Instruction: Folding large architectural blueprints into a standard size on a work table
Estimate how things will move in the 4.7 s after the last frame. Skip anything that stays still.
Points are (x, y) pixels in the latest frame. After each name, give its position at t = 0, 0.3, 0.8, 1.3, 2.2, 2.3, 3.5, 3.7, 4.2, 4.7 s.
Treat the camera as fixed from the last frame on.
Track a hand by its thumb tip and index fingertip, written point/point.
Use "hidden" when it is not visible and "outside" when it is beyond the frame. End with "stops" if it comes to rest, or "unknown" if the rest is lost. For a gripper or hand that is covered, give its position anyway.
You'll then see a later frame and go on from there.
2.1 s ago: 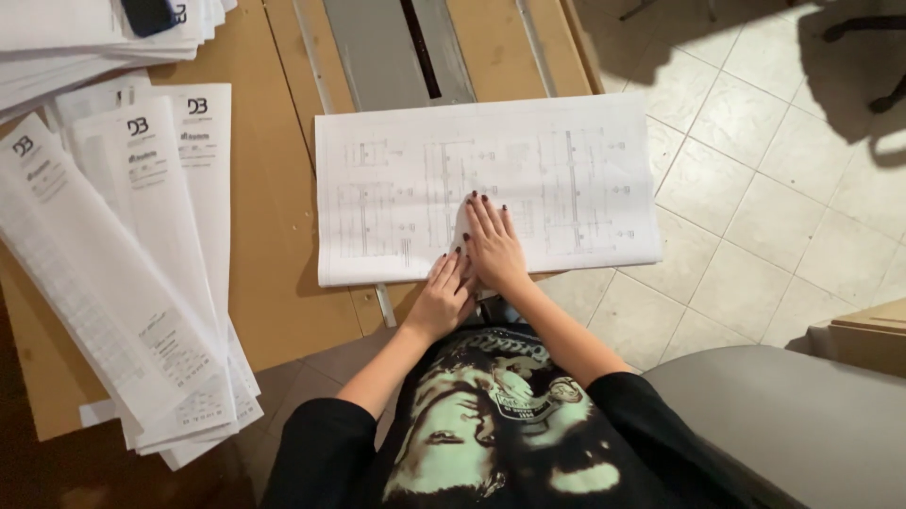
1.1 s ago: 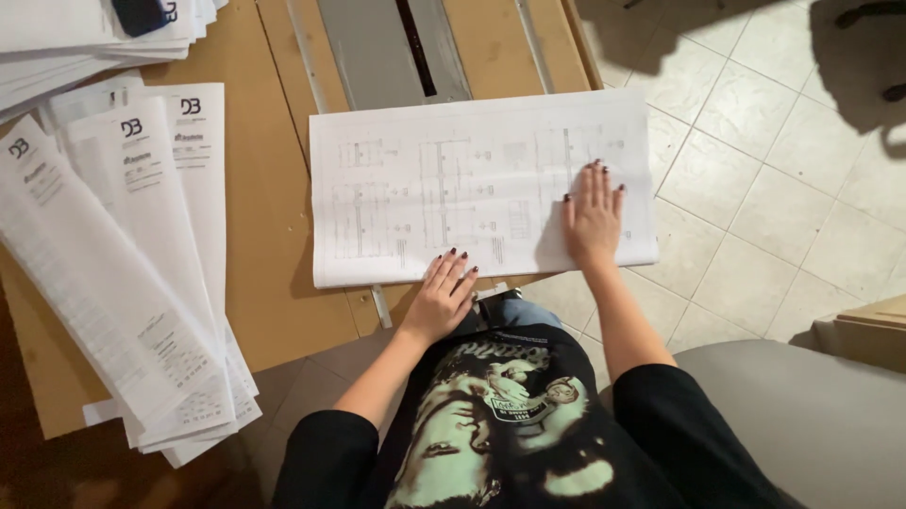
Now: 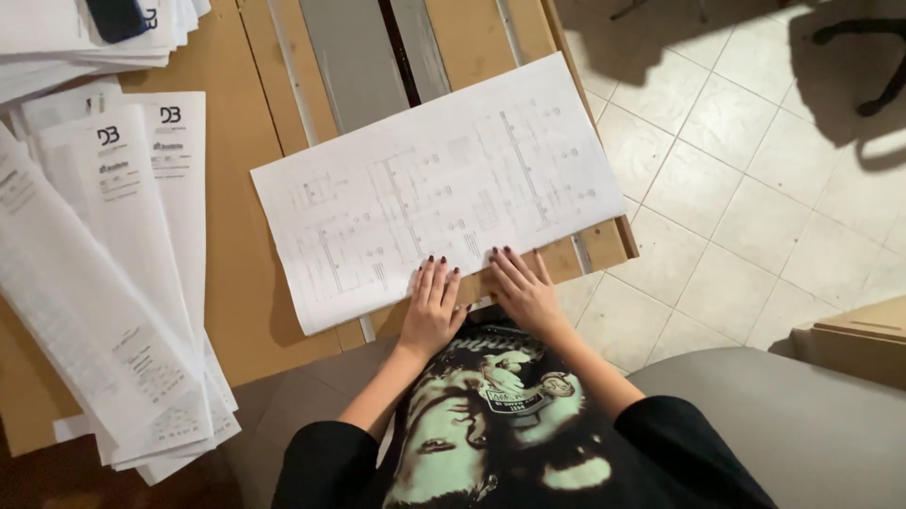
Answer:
left hand: (466, 306)/(458, 274) (466, 304)/(455, 273) (472, 301)/(453, 271) (360, 333)/(340, 316) (373, 292)/(376, 284) (368, 288)/(372, 284) (427, 189)/(409, 168) (431, 189)/(408, 162) stops
right hand: (499, 282)/(491, 256) (576, 246)/(579, 221) (572, 250)/(568, 224) (544, 269)/(531, 245) (530, 255)/(519, 251) (530, 255)/(518, 253) (469, 139)/(479, 134) stops

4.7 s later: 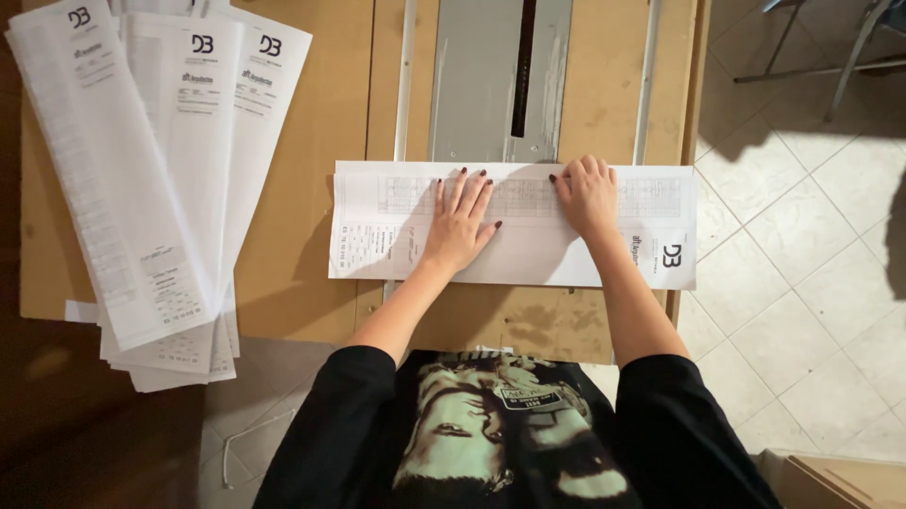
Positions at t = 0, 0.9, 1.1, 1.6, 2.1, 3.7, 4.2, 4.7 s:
large white blueprint sheet: (512, 225) (512, 225) (512, 221) (509, 225) (220, 201) hidden (182, 259) (201, 242)
stack of folded blueprints: (160, 195) (160, 195) (160, 195) (160, 195) (160, 195) (160, 195) (160, 195) (175, 211)
dark smartphone: hidden hidden hidden outside outside (386, 41) (443, 148) (443, 148)
left hand: (499, 224)/(492, 184) (453, 218)/(452, 184) (360, 234)/(346, 202) (364, 225)/(354, 218) (185, 350)/(179, 348) unknown
right hand: (556, 181)/(569, 180) (564, 225)/(572, 190) (659, 237)/(686, 210) (664, 241)/(690, 228) (651, 233)/(669, 219) (386, 45)/(432, 11) (333, 195)/(351, 191) (238, 189)/(262, 171)

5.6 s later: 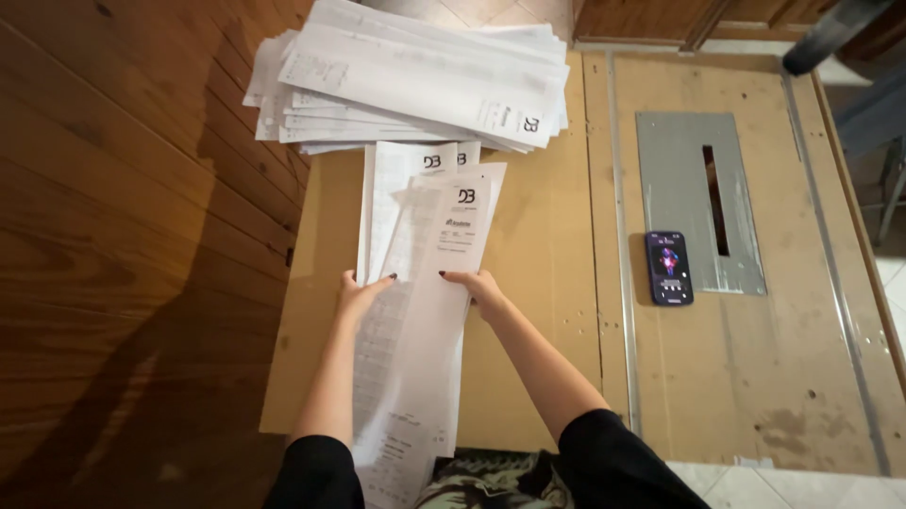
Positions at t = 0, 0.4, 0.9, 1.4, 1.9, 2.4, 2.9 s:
large white blueprint sheet: (425, 332) (439, 328) (483, 301) (504, 322) (481, 315) (513, 330) (497, 335)
stack of folded blueprints: (413, 311) (429, 305) (478, 283) (504, 310) (485, 314) (509, 331) (491, 325)
left hand: (393, 277)/(361, 274) (408, 290)/(394, 277) (494, 373)/(496, 346) (378, 338)/(386, 327) (255, 314)/(303, 317) (360, 333)/(352, 348) (350, 325)/(342, 330)
right hand: (435, 271)/(448, 274) (450, 253)/(461, 255) (552, 251)/(560, 239) (581, 351)/(586, 339) (715, 318)/(677, 322) (653, 343)/(653, 326) (630, 343)/(628, 343)

